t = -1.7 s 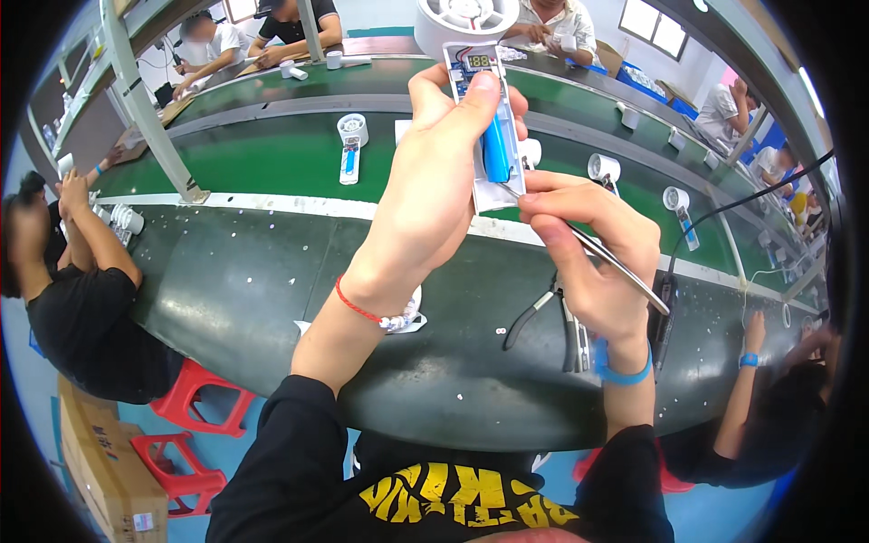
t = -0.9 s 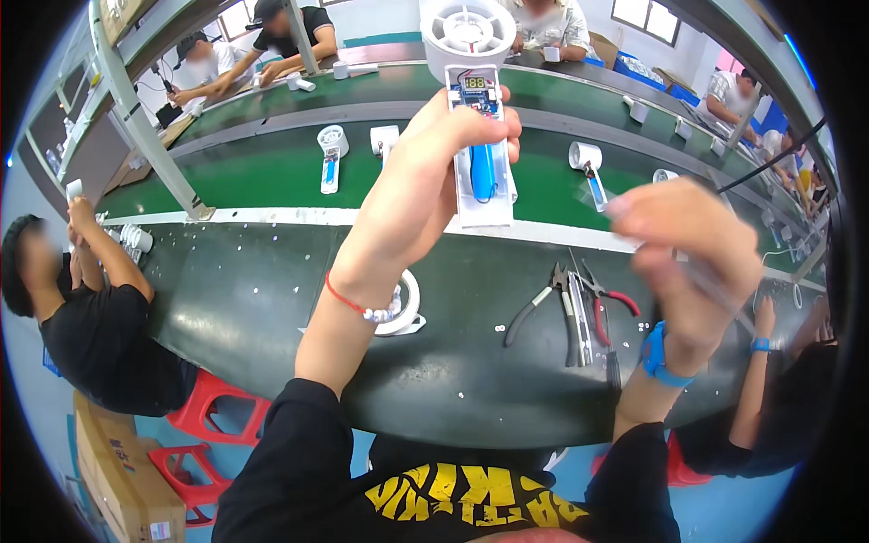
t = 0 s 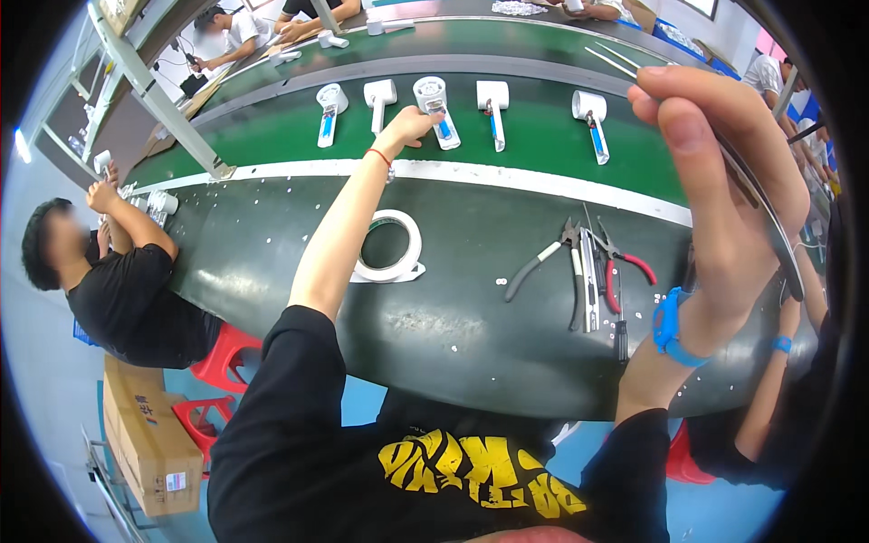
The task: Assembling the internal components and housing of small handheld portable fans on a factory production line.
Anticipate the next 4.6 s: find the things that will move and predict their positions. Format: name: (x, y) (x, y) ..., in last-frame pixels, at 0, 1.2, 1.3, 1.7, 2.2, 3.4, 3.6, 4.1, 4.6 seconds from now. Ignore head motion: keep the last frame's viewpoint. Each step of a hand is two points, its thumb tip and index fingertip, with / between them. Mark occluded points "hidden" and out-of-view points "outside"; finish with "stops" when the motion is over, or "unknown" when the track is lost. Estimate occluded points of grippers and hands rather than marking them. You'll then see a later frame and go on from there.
white handheld fan with blue battery: (436, 110) (365, 114) stops
white handheld fan with blue battery: (493, 110) (445, 98) (437, 99) (465, 84) (399, 35) (418, 46) (426, 50) (439, 48) (418, 47)
metal tweezers: (720, 147) (618, 132) (622, 140) (636, 139) (607, 131) (554, 166) (556, 164) (568, 177) (652, 188)
left hand: (443, 116)/(434, 122) (495, 120)/(466, 114) (481, 110)/(458, 104) (484, 104)/(466, 86) (442, 19)/(460, 14) (377, 44)/outside (427, 67)/outside (456, 107)/(435, 3) (459, 115)/(435, 11)
right hand: (681, 111)/(663, 81) (554, 123)/(554, 108) (557, 125)/(556, 112) (569, 120)/(562, 106) (547, 107)/(534, 87) (493, 156)/(487, 139) (501, 167)/(494, 149) (520, 189)/(512, 160) (561, 169)/(555, 125)

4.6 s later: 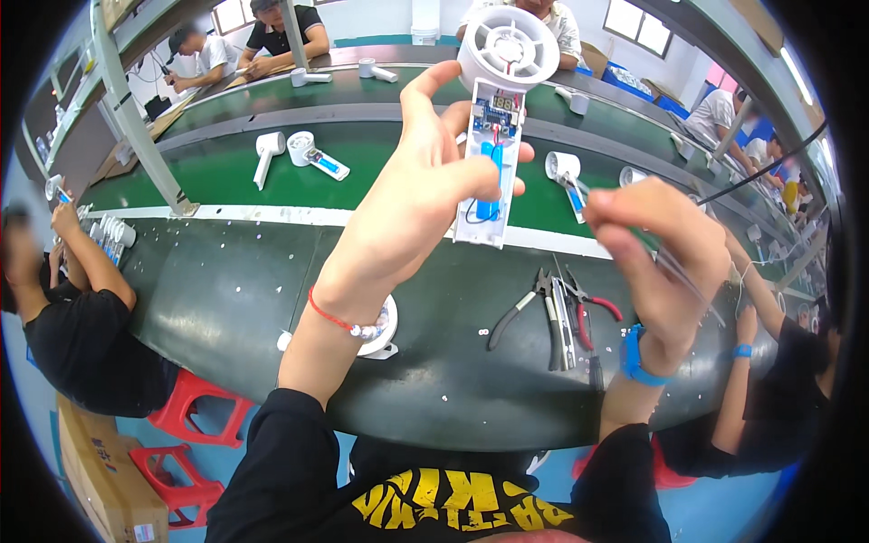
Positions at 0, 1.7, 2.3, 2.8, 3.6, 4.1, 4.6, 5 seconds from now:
white handheld fan with blue battery: (497, 122) (468, 129) (489, 142) (538, 158) (473, 158) (436, 149) (405, 154) (405, 154)
white handheld fan with blue battery: (568, 182) (568, 182) (568, 182) (568, 182) (568, 182) (568, 182) (537, 155) (637, 86)
metal tweezers: (659, 254) (589, 269) (590, 280) (654, 214) (709, 187) (771, 232) (740, 234) (639, 188)
left hand: (496, 183)/(464, 70) (483, 189)/(441, 57) (509, 193)/(473, 87) (540, 222)/(497, 86) (499, 177)/(454, 133) (447, 162)/(419, 144) (478, 172)/(464, 151) (527, 163)/(495, 112)
right hand: (582, 238)/(587, 203) (549, 257)/(542, 233) (547, 283)/(540, 252) (615, 182)/(604, 156) (678, 141)/(664, 123) (755, 204)/(746, 176) (727, 204)/(715, 185) (606, 173)/(603, 150)

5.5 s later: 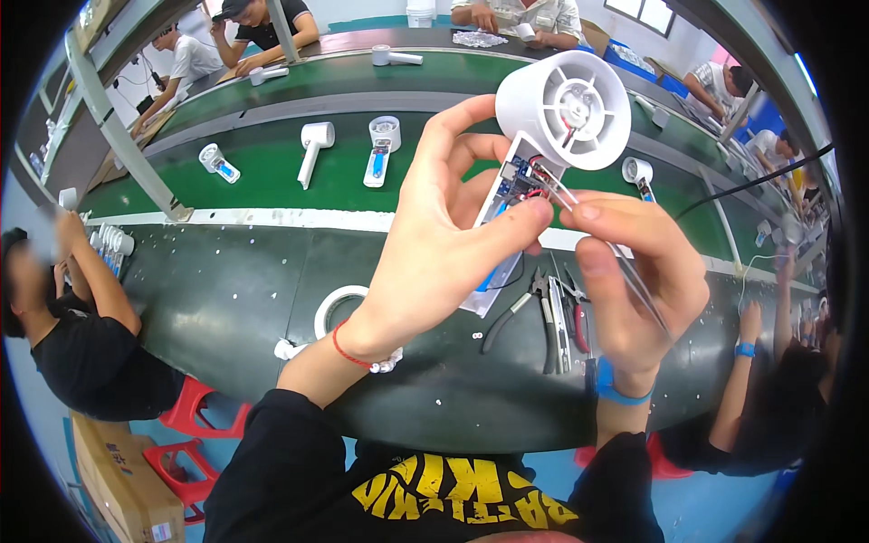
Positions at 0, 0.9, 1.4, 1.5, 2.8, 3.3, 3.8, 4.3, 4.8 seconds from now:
white handheld fan with blue battery: (531, 174) (535, 178) (432, 139) (418, 145) (380, 144) stops
white handheld fan with blue battery: (575, 176) (575, 176) (575, 176) (575, 176) (498, 168) (517, 193) (517, 183) (487, 172) (463, 136)
metal tweezers: (611, 248) (621, 214) (700, 196) (692, 208) (597, 210) (614, 229) (607, 213) (595, 189) (765, 232)
left hand: (550, 206)/(502, 107) (547, 217)/(493, 117) (448, 145)/(423, 129) (430, 151)/(404, 133) (512, 189)/(479, 112) (527, 220)/(496, 134) (529, 225)/(492, 136) (499, 193)/(460, 147) (485, 153)/(458, 138)
right hand: (577, 242)/(586, 212) (611, 179)/(576, 189) (687, 158)/(660, 153) (686, 166)/(661, 159) (554, 210)/(565, 167) (569, 235)/(577, 193) (576, 191)/(557, 184) (562, 164)/(555, 169) (772, 228)/(756, 196)

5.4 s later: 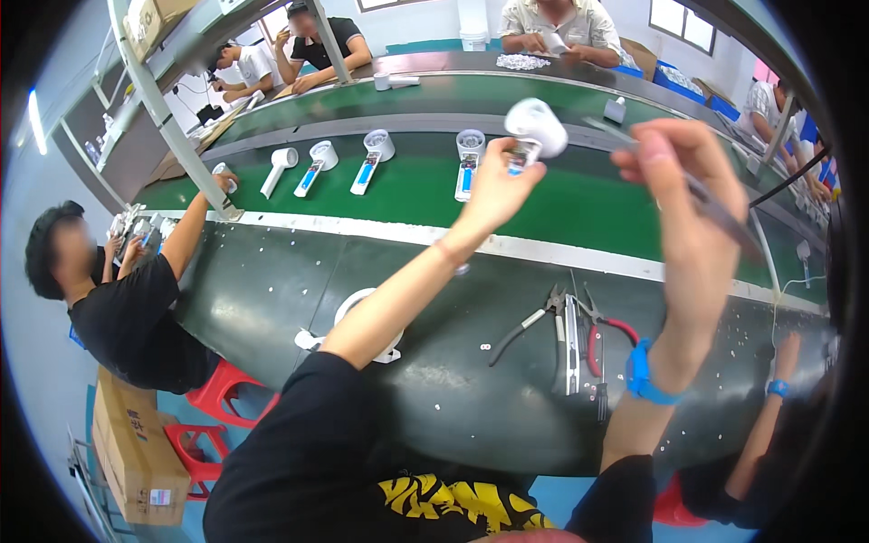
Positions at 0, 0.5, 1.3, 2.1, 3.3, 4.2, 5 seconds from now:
white handheld fan with blue battery: (530, 140) (267, 128) (321, 164) (439, 149) (464, 161) (482, 154) (465, 152)
white handheld fan with blue battery: (628, 188) (628, 188) (628, 188) (628, 188) (628, 188) (628, 188) (548, 132)
metal tweezers: (686, 181) (532, 207) (561, 246) (550, 202) (574, 185) hidden (760, 169)
left hand: (537, 171)/(508, 142) (476, 183)/(422, 112) (496, 211)/(447, 125) (493, 197)/(459, 130) (487, 190)/(455, 129) (506, 164)/(481, 145) (578, 123)/(570, 109)
right hand: (651, 141)/(634, 136) (507, 199)/(519, 172) (528, 201)/(529, 188) (512, 173)/(502, 171) (540, 153)/(524, 156) unknown

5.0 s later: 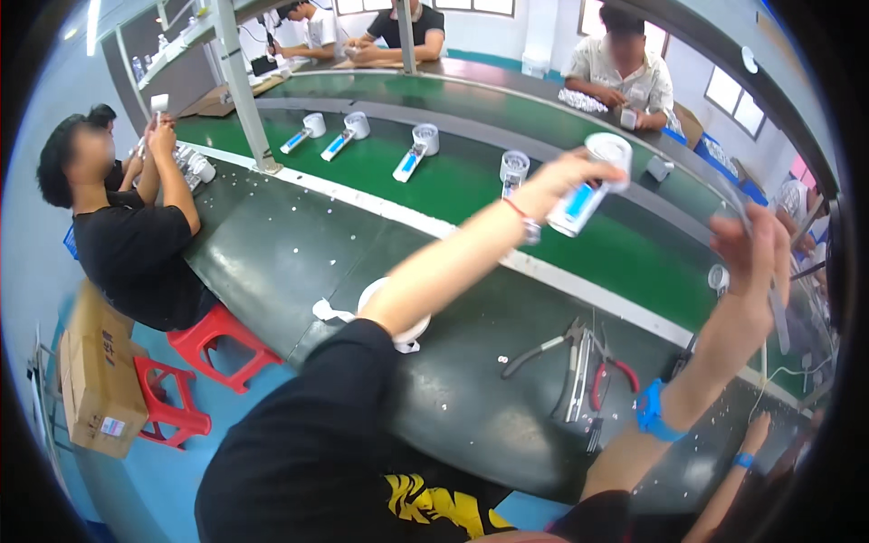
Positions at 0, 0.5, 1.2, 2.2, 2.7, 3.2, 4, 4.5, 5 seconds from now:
white handheld fan with blue battery: (593, 181) (491, 170) (512, 212) (505, 235) (455, 200) (525, 204) hidden hidden hidden
white handheld fan with blue battery: (718, 280) (718, 280) (718, 280) (718, 280) (718, 280) (718, 280) (689, 219) (468, 164) (477, 186)
metal tweezers: (760, 258) (579, 241) (590, 229) (579, 238) (549, 199) (591, 197) (673, 195) (612, 234) (560, 267)
left hand: (620, 180)/(614, 165) (492, 87)/(521, 102) (542, 135)/(549, 150) (501, 137)/(540, 182) (479, 137)/(506, 155) (552, 173)/(543, 166) (660, 181)/(652, 155) (493, 118)/(497, 98) (513, 121)/(522, 123)
right hand: (766, 226)/(748, 204) (554, 229)/(560, 208) (572, 205)/(552, 212) (556, 209)/(544, 218) (536, 193)/(532, 200) (641, 208)/(634, 211) (663, 155)/(653, 154) (578, 214)/(576, 196) (530, 241)/(534, 221)

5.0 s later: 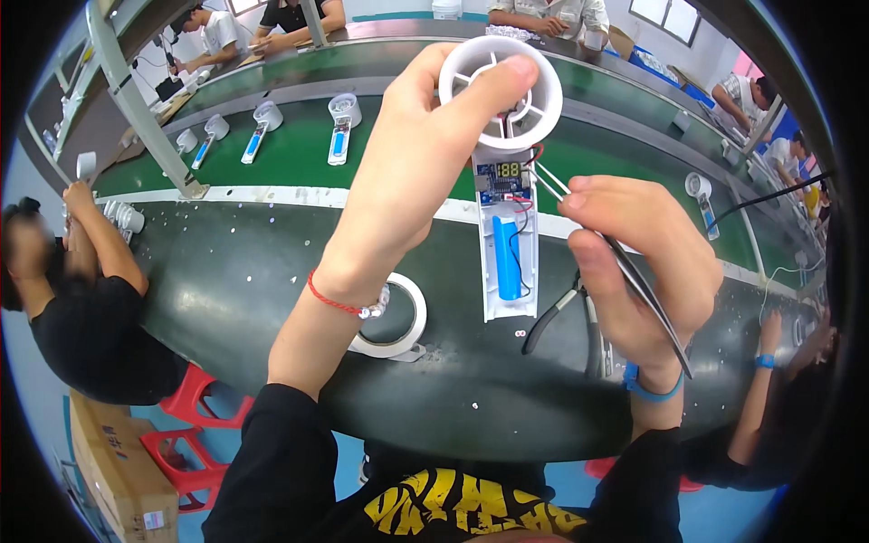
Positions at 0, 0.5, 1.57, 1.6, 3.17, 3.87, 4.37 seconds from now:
white handheld fan with blue battery: (505, 174) (525, 205) (514, 187) (515, 187) (527, 136) (527, 136) hidden
white handheld fan with blue battery: (702, 201) (702, 201) (702, 201) (702, 201) (615, 163) (652, 116) (594, 127)
metal tweezers: (625, 262) (633, 272) (629, 207) (629, 205) (822, 198) (800, 208) (674, 233)
left hand: (528, 72)/(521, 73) (559, 109)/(542, 103) (520, 94)/(522, 113) (522, 94)/(526, 115) (649, 168)/(616, 143) (679, 104)/(649, 45) (655, 66)/outside
right hand: (578, 232)/(581, 207) (575, 238)/(573, 219) (597, 168)/(563, 174) (599, 167)/(564, 175) (829, 226)/(817, 181) (802, 167)/(781, 142) (616, 223)/(649, 204)

